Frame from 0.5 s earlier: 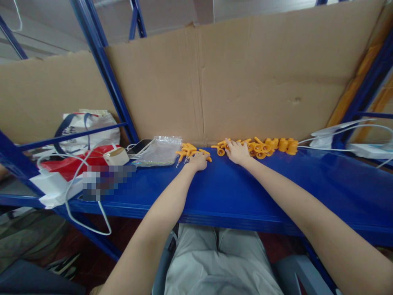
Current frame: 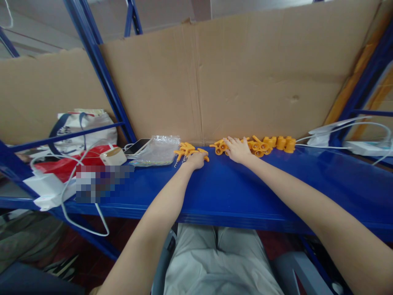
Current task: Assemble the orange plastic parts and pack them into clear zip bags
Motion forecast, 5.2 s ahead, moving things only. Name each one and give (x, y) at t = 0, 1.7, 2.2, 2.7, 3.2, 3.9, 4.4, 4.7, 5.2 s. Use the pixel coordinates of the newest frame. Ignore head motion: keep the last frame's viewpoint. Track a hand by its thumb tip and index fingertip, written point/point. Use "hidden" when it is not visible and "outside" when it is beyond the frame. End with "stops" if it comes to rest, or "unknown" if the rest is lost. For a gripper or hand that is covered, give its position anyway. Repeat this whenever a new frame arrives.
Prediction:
orange corkscrew T-handle with metal spiral: (202, 152) (213, 162) (214, 163) (213, 163) (213, 162) (214, 161) (217, 156) stops
orange plastic corkscrew sleeve: hidden (287, 150) (284, 151) (281, 152) (268, 148) (243, 155) (237, 155) (236, 154) (234, 153)
left hand: (201, 160)/(208, 155) (210, 165)/(210, 165) (210, 165)/(210, 163) (210, 165)/(210, 164) (210, 164)/(210, 163) (211, 163)/(213, 161) (215, 159)/(217, 155) stops
right hand: (226, 149)/(223, 139) (285, 146)/(293, 142) unknown

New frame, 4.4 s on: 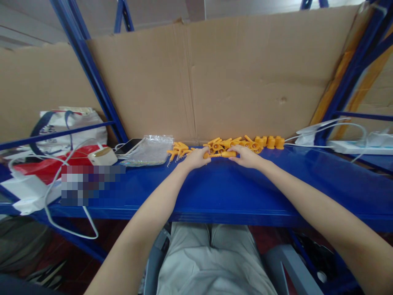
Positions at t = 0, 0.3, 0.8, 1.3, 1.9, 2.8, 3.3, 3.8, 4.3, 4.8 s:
orange corkscrew T-handle with metal spiral: (210, 156) (210, 155) (210, 154) (210, 153) (210, 154) (210, 154) (210, 154) (210, 151) (221, 129) hidden
orange plastic corkscrew sleeve: (229, 154) (228, 154) (226, 152) (227, 152) (227, 153) (227, 153) (227, 153) (227, 151) (233, 133) (227, 142)
left hand: (208, 159)/(210, 155) (209, 159)/(209, 155) (211, 159)/(209, 154) (213, 155)/(209, 153) (214, 155)/(209, 153) (214, 155)/(209, 153) (214, 156)/(209, 153) (213, 154)/(210, 147) (189, 160)/(192, 155) (190, 157)/(192, 154)
right hand: (229, 157)/(225, 154) (228, 156)/(222, 153) (229, 154)/(227, 150) (228, 156)/(228, 148) (229, 157)/(227, 150) (229, 155)/(228, 154) (229, 155)/(228, 154) (229, 153)/(230, 150) (231, 136)/(229, 130) (225, 145)/(218, 143)

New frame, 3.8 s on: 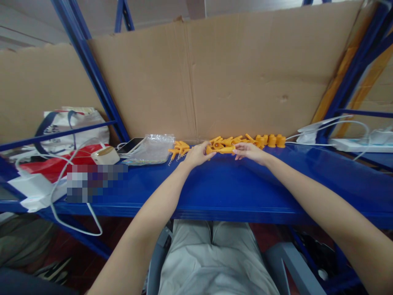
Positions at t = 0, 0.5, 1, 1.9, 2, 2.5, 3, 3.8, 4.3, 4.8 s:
orange corkscrew T-handle with metal spiral: (211, 150) (222, 128) hidden hidden hidden hidden hidden hidden hidden hidden
orange plastic corkscrew sleeve: (228, 150) (234, 131) (228, 141) hidden hidden hidden hidden hidden hidden hidden
orange corkscrew T-handle with metal spiral: hidden (194, 150) (194, 150) (200, 152) (202, 153) (203, 158) (203, 160) (207, 157) (208, 157) (211, 155)
orange plastic corkscrew sleeve: hidden hidden hidden hidden hidden (269, 148) (269, 150) (238, 155) (235, 153) (230, 154)
left hand: (214, 152)/(211, 145) (190, 158)/(193, 154) (191, 156)/(193, 153) (198, 155)/(199, 155) (200, 155)/(202, 156) (197, 158)/(203, 157) (200, 162)/(201, 161) (205, 161)/(206, 157) (206, 161)/(207, 157) (211, 159)/(212, 155)
right hand: (230, 152)/(231, 149) (232, 135)/(230, 128) (226, 143)/(219, 142) (264, 144)/(259, 139) (264, 144)/(261, 139) (265, 144)/(269, 144) (262, 148)/(271, 153) (238, 159)/(235, 156) (233, 157)/(230, 153) (230, 156)/(223, 153)

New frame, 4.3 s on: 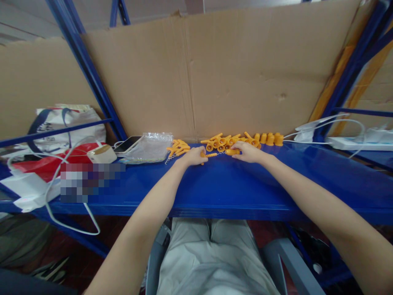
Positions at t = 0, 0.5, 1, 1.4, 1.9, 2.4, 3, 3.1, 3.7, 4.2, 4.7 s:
orange plastic corkscrew sleeve: (233, 152) (228, 152) (228, 151) stops
left hand: (204, 160)/(205, 155) (209, 157)/(211, 153) (211, 155)/(209, 153) (212, 153)/(208, 152) stops
right hand: (232, 155)/(228, 152) (228, 154)/(221, 151) (229, 155)/(224, 145) (226, 149)/(227, 149) (227, 152)/(228, 150) (227, 152)/(227, 150) (227, 149)/(227, 150) (227, 152)/(227, 149) (226, 142)/(232, 154) (225, 150)/(227, 149) (226, 144)/(230, 154)

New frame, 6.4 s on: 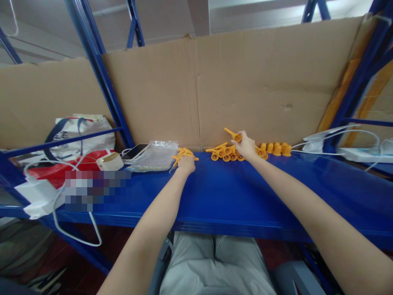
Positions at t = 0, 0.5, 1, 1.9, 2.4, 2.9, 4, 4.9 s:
orange corkscrew T-handle with metal spiral: (191, 160) (196, 161) (200, 162) (201, 162) (204, 165) (206, 163) (213, 159) (213, 158)
orange plastic corkscrew sleeve: hidden hidden hidden (270, 149) (269, 153) (268, 158) (231, 160) (231, 158)
left hand: (191, 163)/(192, 159) (198, 162)/(198, 164) (198, 164)/(204, 164) (197, 165)/(203, 159) (201, 166)/(205, 164) (203, 167)/(206, 162) (212, 162)/(214, 157) (217, 161)/(213, 157)

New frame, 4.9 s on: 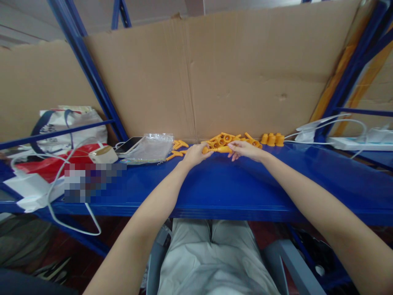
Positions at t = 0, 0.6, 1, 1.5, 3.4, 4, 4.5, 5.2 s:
orange corkscrew T-handle with metal spiral: hidden hidden hidden hidden (202, 153) (205, 148) (206, 149) (210, 149)
orange plastic corkscrew sleeve: hidden hidden hidden hidden (271, 143) (262, 131) (235, 147) (227, 148)
left hand: (212, 152)/(208, 148) (211, 153)/(206, 148) (209, 147)/(207, 148) (206, 144)/(207, 148) (200, 157)/(201, 152) (204, 151)/(204, 145) (204, 152)/(205, 145) (208, 153)/(208, 145)
right hand: (226, 147)/(225, 148) (223, 147)/(228, 154) (225, 154)/(226, 148) (224, 147)/(228, 155) (267, 145)/(268, 142) (260, 137)/(259, 132) (234, 150)/(229, 147) (227, 152)/(224, 143)

